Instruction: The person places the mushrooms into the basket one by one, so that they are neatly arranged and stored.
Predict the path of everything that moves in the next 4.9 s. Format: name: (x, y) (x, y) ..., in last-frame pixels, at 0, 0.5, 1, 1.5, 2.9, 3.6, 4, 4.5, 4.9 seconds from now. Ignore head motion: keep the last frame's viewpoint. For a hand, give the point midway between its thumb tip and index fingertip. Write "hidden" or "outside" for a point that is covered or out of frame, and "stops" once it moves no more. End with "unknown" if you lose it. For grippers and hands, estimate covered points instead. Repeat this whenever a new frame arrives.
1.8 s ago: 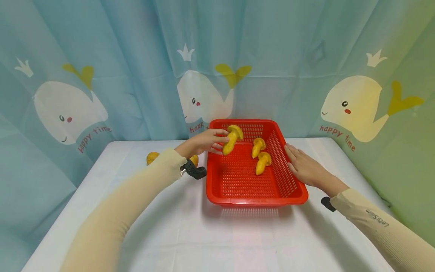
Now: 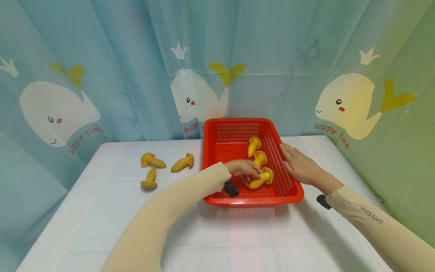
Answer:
left hand: (262, 177) (263, 177) (262, 177) (259, 171) (208, 149) (161, 155) (146, 164) (140, 177) (145, 179)

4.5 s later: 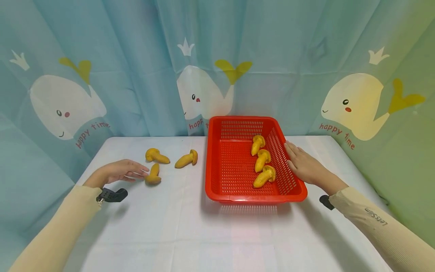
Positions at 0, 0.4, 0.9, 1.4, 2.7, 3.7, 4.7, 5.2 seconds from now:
yellow mushroom: (154, 175) (155, 177) (154, 178) (154, 176) (153, 179) (164, 181) stops
left hand: (145, 171) (149, 174) (155, 170) (154, 169) (151, 178) (161, 179) stops

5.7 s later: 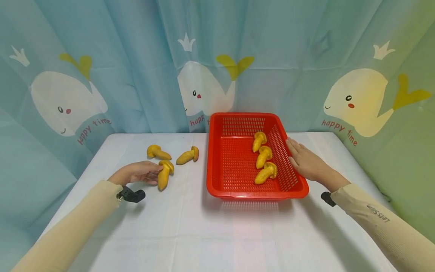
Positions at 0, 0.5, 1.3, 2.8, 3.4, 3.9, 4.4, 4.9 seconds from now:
yellow mushroom: (164, 174) (164, 165) (167, 148) (210, 124) (232, 125) (244, 130) (245, 137) (246, 141)
left hand: (163, 172) (163, 163) (167, 148) (209, 125) (229, 126) (242, 131) (243, 137) (244, 142)

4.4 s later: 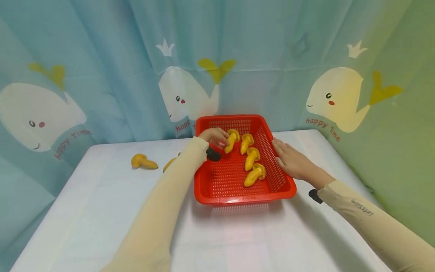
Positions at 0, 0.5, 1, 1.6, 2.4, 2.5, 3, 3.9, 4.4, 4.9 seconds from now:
left hand: (230, 140) (232, 144) (230, 143) (229, 140) (229, 134) (228, 132) (221, 130) (183, 133) (169, 147) (172, 154)

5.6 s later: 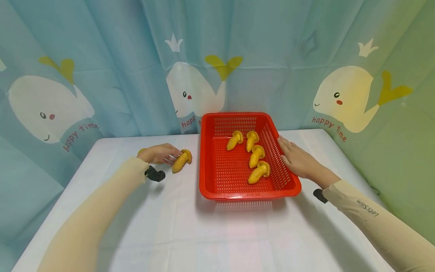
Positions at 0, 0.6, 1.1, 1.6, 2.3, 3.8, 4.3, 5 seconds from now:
yellow mushroom: (182, 160) (183, 161) (186, 162) (186, 161) (183, 153) (179, 125) (192, 119) (223, 125)
left hand: (180, 156) (181, 159) (184, 159) (183, 158) (181, 151) (177, 125) (191, 121) (221, 126)

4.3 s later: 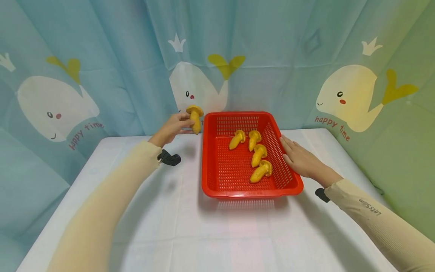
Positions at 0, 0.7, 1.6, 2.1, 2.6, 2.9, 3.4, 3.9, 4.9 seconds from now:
yellow mushroom: (195, 119) (225, 124) (240, 139) (241, 146) (239, 151) stops
left hand: (194, 120) (223, 125) (239, 138) (240, 146) (239, 150) (239, 153) (237, 153) (236, 151) (236, 141)

